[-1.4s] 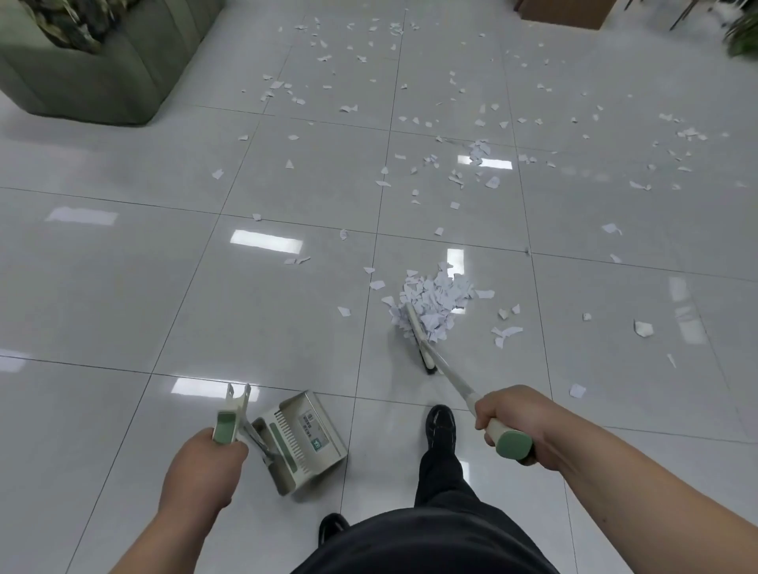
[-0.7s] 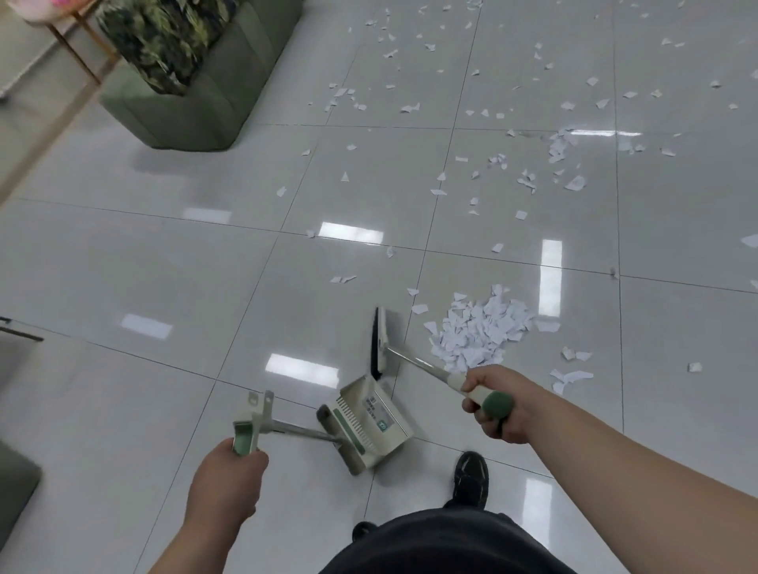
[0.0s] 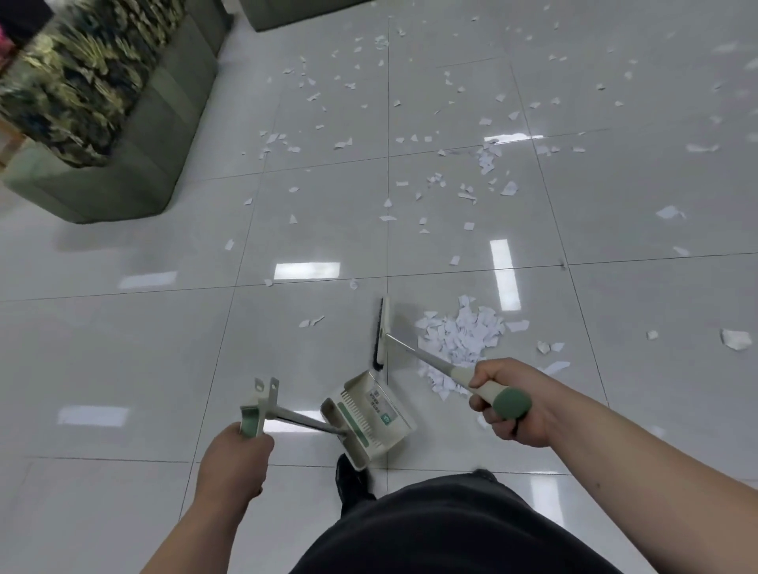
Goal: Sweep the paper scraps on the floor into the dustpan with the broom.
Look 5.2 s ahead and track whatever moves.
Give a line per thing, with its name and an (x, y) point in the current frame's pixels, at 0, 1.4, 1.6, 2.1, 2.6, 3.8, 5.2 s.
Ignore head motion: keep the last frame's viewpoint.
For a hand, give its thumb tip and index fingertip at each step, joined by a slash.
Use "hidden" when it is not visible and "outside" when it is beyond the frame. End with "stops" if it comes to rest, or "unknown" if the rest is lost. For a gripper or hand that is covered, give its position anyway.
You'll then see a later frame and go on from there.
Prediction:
white broom with green-tipped handle: (426, 356) (212, 288) (226, 298) (261, 313) (290, 319) (502, 511) (427, 482)
long-handled white and green dustpan: (355, 423) (206, 339) (205, 344) (195, 355) (235, 352) (337, 435) (271, 380)
pile of white paper scraps: (462, 338) (462, 338) (462, 338) (462, 338) (462, 338) (446, 395) (356, 332)
left hand: (257, 449)/(257, 448) (126, 356)/(128, 356) (126, 353)/(129, 354) (125, 351)/(128, 351) (166, 346)/(168, 346) (222, 414)/(222, 417) (219, 353)/(216, 354)
right hand: (471, 389)/(467, 385) (234, 302)/(238, 305) (255, 318)/(262, 320) (287, 342)/(296, 340) (321, 346)/(325, 348) outside outside

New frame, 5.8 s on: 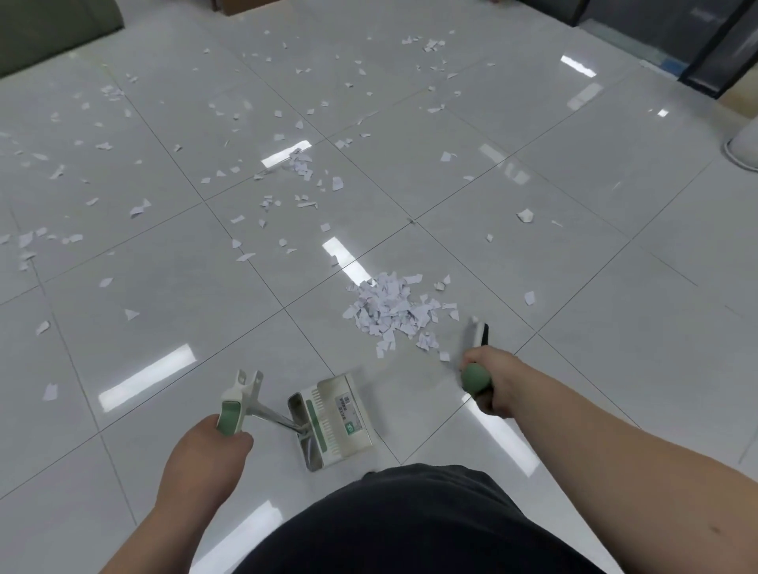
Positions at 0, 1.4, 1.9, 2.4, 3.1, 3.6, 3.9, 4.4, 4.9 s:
white broom with green-tipped handle: (477, 349) (618, 223) (510, 186) (474, 221) (313, 282) (267, 249) (267, 209) (320, 188) (408, 188)
long-handled white and green dustpan: (320, 423) (490, 260) (450, 270) (339, 309) (231, 362) (217, 367) (221, 356) (239, 335) (293, 267)
pile of white paper scraps: (391, 309) (391, 309) (434, 196) (346, 268) (346, 268) (306, 239) (296, 221) (281, 161) (281, 161)
left hand: (231, 444)/(226, 448) (414, 267)/(413, 270) (374, 290)/(376, 296) (268, 339)/(269, 344) (162, 415)/(163, 418) (144, 428)/(142, 430) (141, 418)/(140, 425) (184, 366)/(183, 370) (232, 284)/(231, 289)
right hand: (466, 373)/(470, 368) (618, 253)/(619, 248) (523, 202)/(524, 200) (482, 247)/(482, 246) (309, 252)/(320, 244) (272, 226)/(278, 221) (269, 199)/(274, 197) (340, 196)/(336, 193) (415, 197)/(424, 192)

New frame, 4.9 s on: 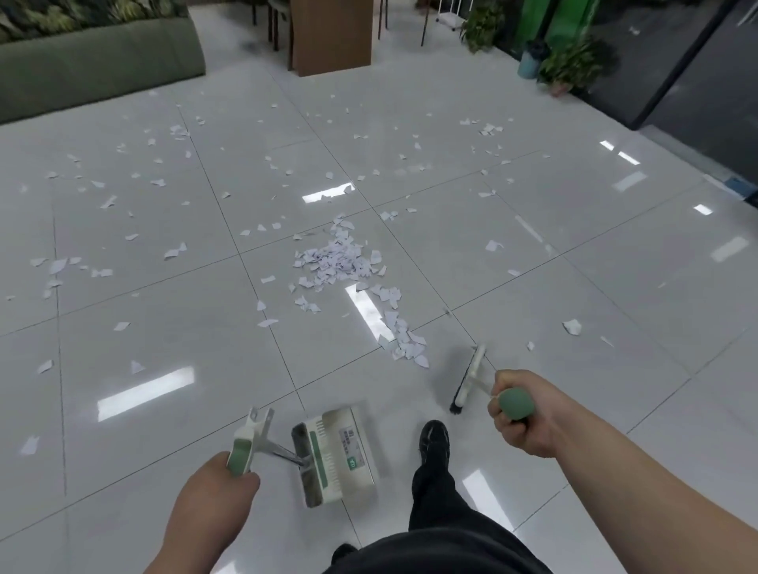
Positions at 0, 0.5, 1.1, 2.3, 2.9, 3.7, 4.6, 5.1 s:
white broom with green-tipped handle: (483, 385) (433, 264) (570, 255) (475, 198) (618, 229) (619, 221) (491, 181) (549, 175)
long-handled white and green dustpan: (322, 457) (376, 369) (450, 298) (402, 225) (487, 207) (526, 216) (397, 186) (438, 179)
pile of white paper scraps: (338, 260) (367, 230) (335, 265) stops
left hand: (242, 480)/(238, 489) (305, 391)/(301, 398) (403, 286)/(401, 290) (368, 218)/(366, 214) (454, 196)/(455, 191) (479, 196)/(479, 194) (370, 184)/(370, 182) (398, 169)/(396, 171)
right hand: (491, 400)/(505, 398) (442, 276)/(450, 274) (580, 280)/(581, 277) (493, 221)/(491, 223) (620, 248)/(620, 250) (613, 240)/(620, 236) (513, 191)/(513, 198) (553, 185)/(555, 185)

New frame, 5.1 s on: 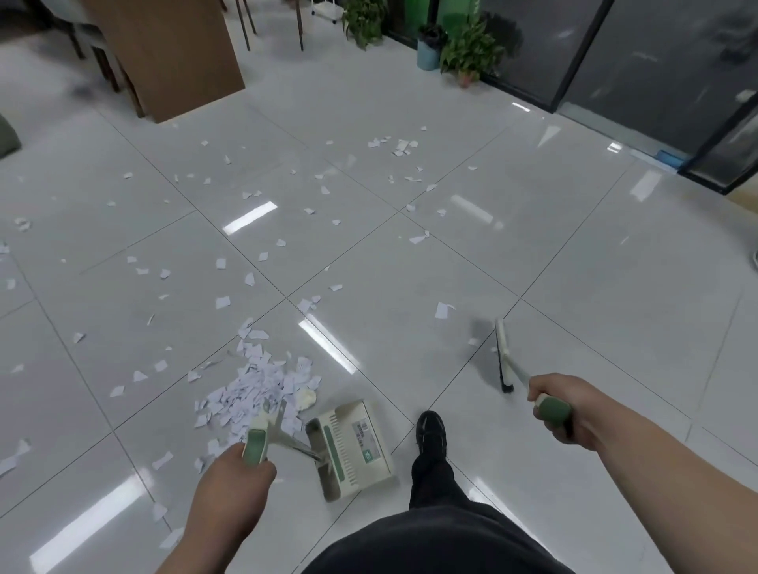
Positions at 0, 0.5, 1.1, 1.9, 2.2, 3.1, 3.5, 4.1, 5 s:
white broom with green-tipped handle: (520, 375) (467, 266) (433, 226) (304, 212) (280, 208) (458, 112) (474, 103) (410, 118) (377, 125)
long-handled white and green dustpan: (339, 452) (393, 333) (394, 300) (271, 275) (256, 265) (378, 165) (415, 146) (402, 163) (338, 186)
pile of white paper scraps: (258, 394) (258, 394) (258, 394) (258, 394) (216, 287) (324, 216) stops
left hand: (257, 470)/(254, 481) (326, 354)/(325, 360) (325, 321)/(323, 325) (222, 305)/(217, 301) (217, 287)/(209, 285) (341, 169)/(340, 166) (375, 153)/(376, 152) (365, 175)/(367, 176) (321, 200)/(322, 197)
right hand: (533, 403)/(535, 397) (466, 300)/(468, 297) (460, 251)/(457, 248) (318, 235)/(319, 229) (312, 209)/(311, 212) (470, 131)/(471, 126) (480, 122)/(479, 118) (425, 133)/(423, 135) (404, 128)/(401, 135)

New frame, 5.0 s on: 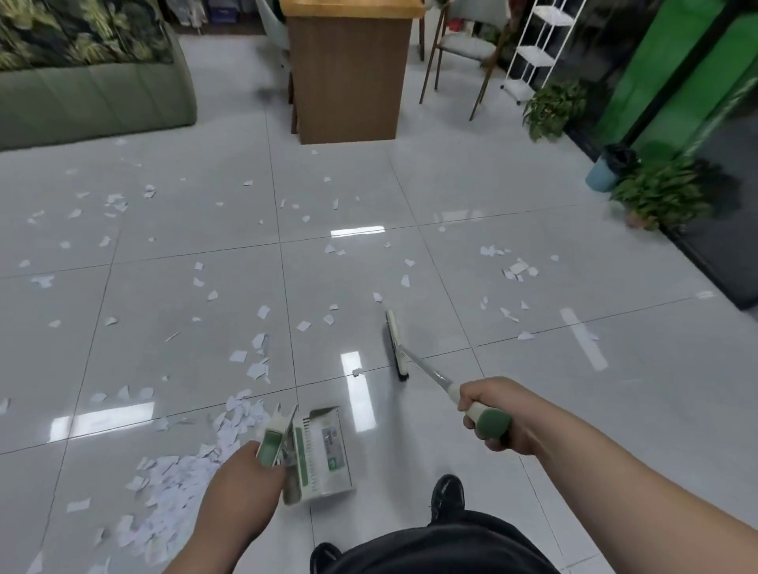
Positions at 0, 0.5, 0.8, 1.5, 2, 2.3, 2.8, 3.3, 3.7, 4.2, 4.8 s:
white broom with green-tipped handle: (430, 372) (597, 313) (645, 275) (498, 268) (371, 291) (409, 273) (571, 268) (710, 274) (678, 230) (642, 183) (590, 173)
long-handled white and green dustpan: (310, 456) (472, 337) (533, 309) (469, 310) (375, 351) (369, 338) (471, 275) (592, 257) (609, 239) (568, 203) (527, 179)
left hand: (271, 470)/(268, 477) (424, 343)/(424, 341) (476, 306)/(476, 307) (425, 333)/(424, 332) (332, 381)/(334, 375) (333, 355)/(332, 352) (434, 280)/(434, 280) (543, 250)/(541, 252) (566, 235)/(570, 232) (539, 206)/(537, 207) (502, 181)/(499, 180)
right hand: (463, 411)/(458, 404) (602, 349)/(604, 346) (647, 301)/(651, 295) (512, 301)/(505, 300) (404, 309)/(401, 306) (437, 295)/(434, 295) (585, 301)/(583, 301) (704, 299)/(709, 297) (662, 249)/(666, 247) (656, 199)/(652, 199) (586, 190)/(588, 188)

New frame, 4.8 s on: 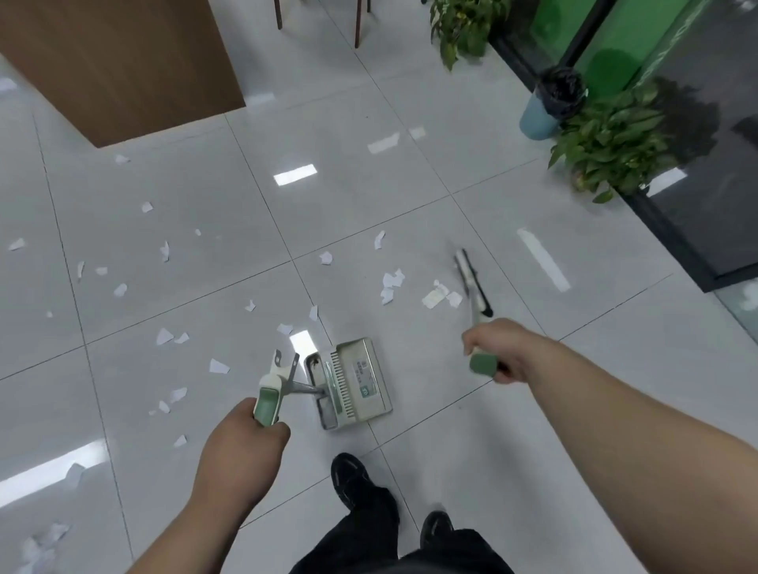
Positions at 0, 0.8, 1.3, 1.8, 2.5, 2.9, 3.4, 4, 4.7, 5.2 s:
white broom with green-tipped handle: (475, 308) (282, 309) (412, 177) (315, 185) (224, 199) (9, 381) outside outside outside outside
long-handled white and green dustpan: (338, 386) (254, 418) (294, 305) (323, 280) (183, 361) (78, 510) outside outside outside outside
left hand: (268, 430)/(261, 435) (184, 475)/(179, 484) (233, 352)/(233, 355) (229, 362)/(227, 367) (111, 477)/(111, 484) outside outside outside outside outside
right hand: (469, 354)/(473, 346) (338, 335)/(335, 329) (429, 218)/(428, 211) (344, 223)/(338, 218) (252, 241)/(247, 236) (61, 425)/(41, 423) outside outside outside outside

